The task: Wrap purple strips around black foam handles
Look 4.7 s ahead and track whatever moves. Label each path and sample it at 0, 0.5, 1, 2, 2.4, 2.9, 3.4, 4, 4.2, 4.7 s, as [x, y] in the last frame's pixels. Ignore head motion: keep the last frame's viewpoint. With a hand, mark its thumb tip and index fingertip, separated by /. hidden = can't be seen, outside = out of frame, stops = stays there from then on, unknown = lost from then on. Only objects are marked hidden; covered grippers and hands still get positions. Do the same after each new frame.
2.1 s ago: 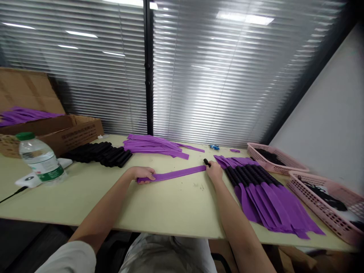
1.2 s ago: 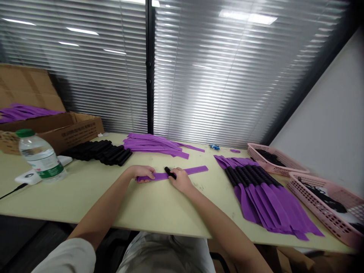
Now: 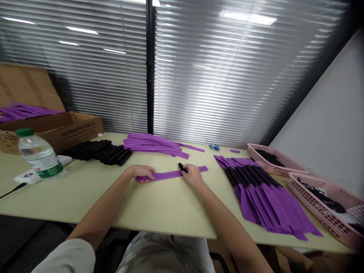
black foam handle: [183, 168] [194, 165] [204, 164] [205, 163] [200, 164] [188, 167] [204, 164] [195, 166] [202, 165] [208, 163]
right hand: [184, 172]/[183, 169] [196, 168]/[195, 166] [205, 167]/[204, 164] [206, 167]/[206, 164] [201, 168]/[201, 164] [192, 172]/[191, 168] [205, 168]/[206, 166] [198, 170]/[198, 168] [203, 169]/[204, 166] [208, 167]/[209, 164]

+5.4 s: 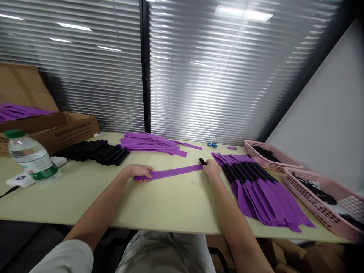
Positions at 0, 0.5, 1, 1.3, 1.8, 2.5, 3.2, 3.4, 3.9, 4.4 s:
black foam handle: [203, 162] [202, 162] [198, 162] [203, 162] [183, 165] [185, 165] [176, 168] [178, 170] [174, 173] [174, 172]
purple strip: [171, 172] [172, 172] [172, 171] [171, 172] [172, 172] [179, 172] [185, 170] [187, 171] [184, 172] [184, 171]
purple strip: [171, 174] [172, 173] [172, 173] [171, 173] [172, 174] [179, 173] hidden hidden hidden hidden
left hand: [154, 180]/[152, 176] [154, 180]/[152, 176] [153, 179]/[152, 176] [153, 179]/[152, 176] [152, 180]/[153, 177] [156, 179]/[162, 177] [155, 172]/[157, 170] [155, 168]/[158, 165] [179, 182]/[178, 164] [177, 182]/[179, 175]
right hand: [205, 167]/[204, 164] [204, 166]/[204, 164] [201, 167]/[200, 164] [204, 166]/[204, 163] [186, 169]/[185, 167] [187, 168]/[186, 166] [177, 172]/[178, 171] [178, 170]/[180, 170] [178, 169]/[176, 171] [183, 170]/[180, 170]

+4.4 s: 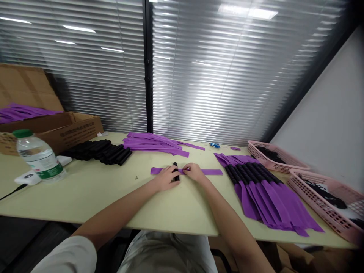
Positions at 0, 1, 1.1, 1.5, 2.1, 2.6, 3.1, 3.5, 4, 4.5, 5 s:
black foam handle: [176, 172] [170, 164] [168, 163] [155, 156] [172, 166] [162, 161] [156, 158] [173, 166] [154, 156] [171, 163] [172, 170]
left hand: [179, 182]/[182, 175] [167, 168]/[172, 163] [164, 167]/[170, 160] [152, 160]/[156, 152] [168, 169]/[173, 165] [160, 165]/[164, 163] [153, 162]/[158, 160] [169, 171]/[174, 171] [153, 160]/[156, 159] [167, 167]/[172, 168] [167, 166]/[172, 165]
right hand: [185, 171]/[182, 171] [179, 173]/[174, 170] [179, 173]/[174, 170] [179, 173]/[175, 170] [179, 173]/[174, 171] [179, 173]/[174, 170] [179, 173]/[175, 171] [178, 173]/[174, 171] [179, 173]/[174, 171] [178, 172]/[175, 170] [176, 171]/[173, 166]

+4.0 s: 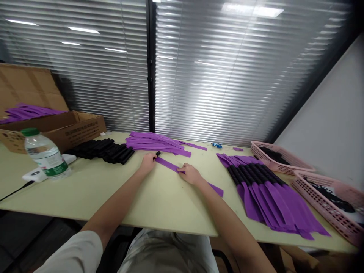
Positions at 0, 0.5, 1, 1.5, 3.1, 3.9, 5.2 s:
black foam handle: [156, 155] [173, 162] [174, 170] [176, 172] [209, 169] [182, 167] [203, 163]
left hand: [155, 159]/[158, 158] [169, 166]/[173, 167] [169, 166]/[174, 165] unknown
right hand: [180, 173]/[176, 171] [180, 172]/[177, 170] [178, 171]/[175, 165] [174, 169]/[175, 167] [209, 168]/[211, 166] [185, 169]/[183, 168] [208, 165]/[206, 162]

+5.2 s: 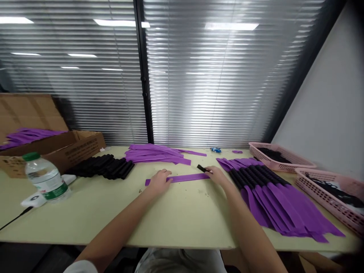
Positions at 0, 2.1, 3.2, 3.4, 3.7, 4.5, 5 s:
black foam handle: [204, 169] [179, 180] [179, 180] [179, 180] [178, 179] [135, 145] [140, 145]

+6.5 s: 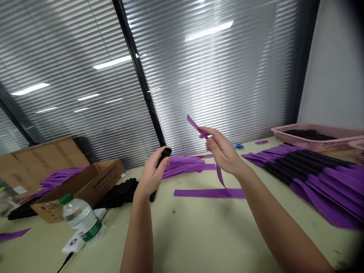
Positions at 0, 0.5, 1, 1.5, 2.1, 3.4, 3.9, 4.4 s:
black foam handle: [164, 157] [163, 161] [167, 160] [168, 161] [168, 160] [179, 162] stops
purple strip: [213, 149] [192, 163] [194, 160] [190, 163] [189, 165] [188, 167] [195, 169] [198, 166]
left hand: [169, 157]/[171, 148] [168, 159]/[171, 149] [170, 162]/[172, 150] [171, 161]/[174, 152] [170, 161]/[175, 151] [178, 165]/[183, 154] stops
right hand: [208, 139]/[198, 127] [183, 166]/[173, 152] [190, 159]/[174, 146] [181, 167]/[171, 153] [183, 168]/[172, 156] [187, 157]/[181, 154] [188, 158]/[181, 155] [185, 159]/[181, 158]

